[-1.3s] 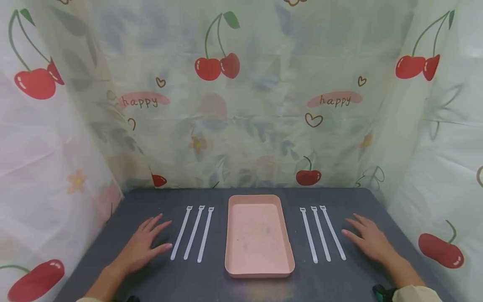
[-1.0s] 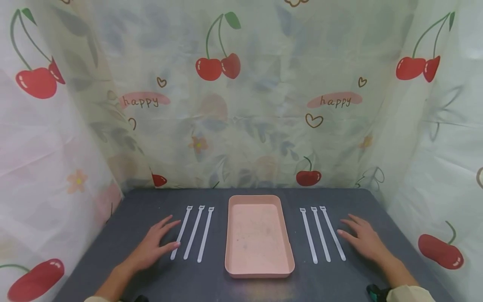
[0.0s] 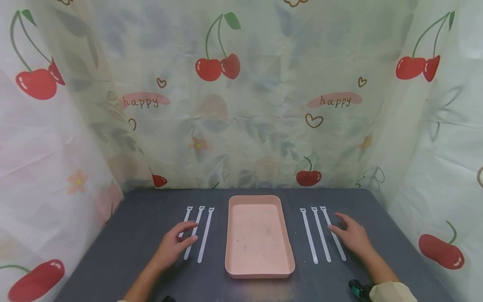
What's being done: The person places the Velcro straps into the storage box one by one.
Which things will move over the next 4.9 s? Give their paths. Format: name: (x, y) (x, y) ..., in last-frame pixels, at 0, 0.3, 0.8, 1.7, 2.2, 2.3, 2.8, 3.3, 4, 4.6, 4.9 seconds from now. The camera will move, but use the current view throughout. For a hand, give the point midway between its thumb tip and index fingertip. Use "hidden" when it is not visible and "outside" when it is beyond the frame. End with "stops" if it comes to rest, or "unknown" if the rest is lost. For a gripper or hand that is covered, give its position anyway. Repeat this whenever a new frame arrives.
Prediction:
white Velcro strap: (333, 233) (333, 233) (333, 233) (334, 234) (333, 235) (332, 234) (326, 230) (314, 220) (296, 219) (282, 220) (278, 223)
left hand: (199, 227) (204, 225) (213, 226) (227, 231) (229, 235) stops
right hand: (329, 218) (329, 218) (330, 220) (326, 223) (325, 219) (324, 218) (320, 212) (308, 204) (291, 203) (277, 203) (273, 207)

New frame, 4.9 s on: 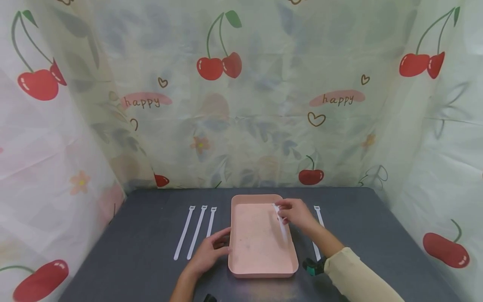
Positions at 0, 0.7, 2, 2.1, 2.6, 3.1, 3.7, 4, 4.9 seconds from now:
white Velcro strap: (281, 222) (273, 233) (262, 230) (262, 230) (261, 230) (261, 230) (254, 231) (252, 231) (242, 232)
right hand: (276, 206) (268, 217) (260, 216) (260, 217) (259, 218) (258, 218) (254, 219) (252, 219) (242, 219)

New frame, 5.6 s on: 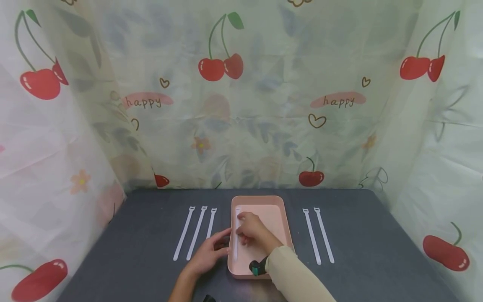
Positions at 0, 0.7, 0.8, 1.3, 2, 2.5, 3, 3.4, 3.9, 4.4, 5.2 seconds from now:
right hand: (237, 221) (239, 218) (242, 216) (257, 210) (291, 211) (308, 218) (319, 223) (322, 223) (322, 224) (322, 224) (317, 225)

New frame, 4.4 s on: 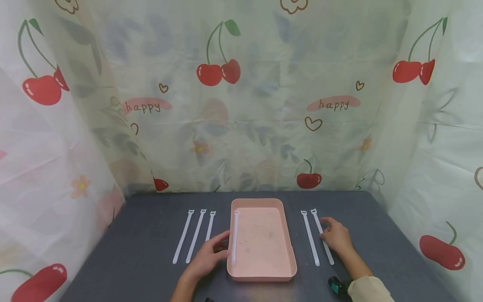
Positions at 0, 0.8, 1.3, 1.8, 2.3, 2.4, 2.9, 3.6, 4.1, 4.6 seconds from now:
white Velcro strap: (323, 237) (321, 237) (319, 235) (315, 227) (306, 221) (305, 221) (292, 221) (280, 224) (272, 226) (268, 229)
right hand: (320, 225) (315, 226) (313, 219) (309, 211) (300, 205) (298, 204) (287, 203) (274, 208) (267, 209) (264, 211)

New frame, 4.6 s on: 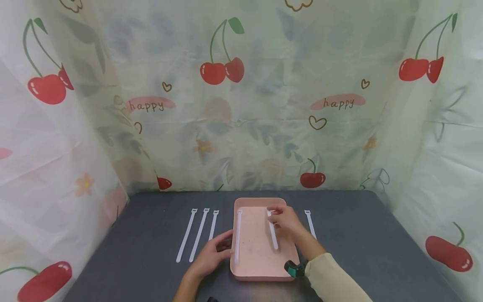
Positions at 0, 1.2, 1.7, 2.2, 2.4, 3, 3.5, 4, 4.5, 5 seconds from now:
white Velcro strap: (272, 228) (263, 231) (262, 232) (261, 234) (261, 234) (253, 235) (248, 237) stops
right hand: (267, 210) (261, 216) (262, 218) (262, 219) (261, 219) (254, 221) (249, 221) (247, 221) (250, 219) (256, 218)

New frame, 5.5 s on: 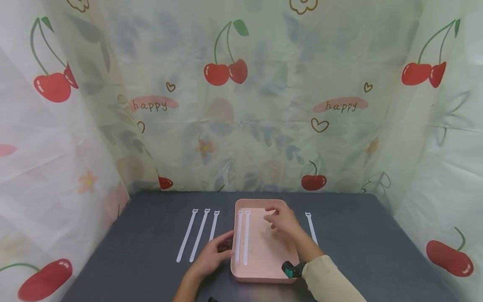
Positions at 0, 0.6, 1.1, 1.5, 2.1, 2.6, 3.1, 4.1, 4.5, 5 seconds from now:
white Velcro strap: (315, 238) (315, 238) (315, 238) (315, 238) (316, 240) (313, 241) (314, 242) (298, 232) (287, 228) (275, 227)
right hand: (264, 211) (282, 210) (296, 218) (307, 224) (309, 226) (306, 225) (305, 227) (288, 211) (278, 210) (268, 209)

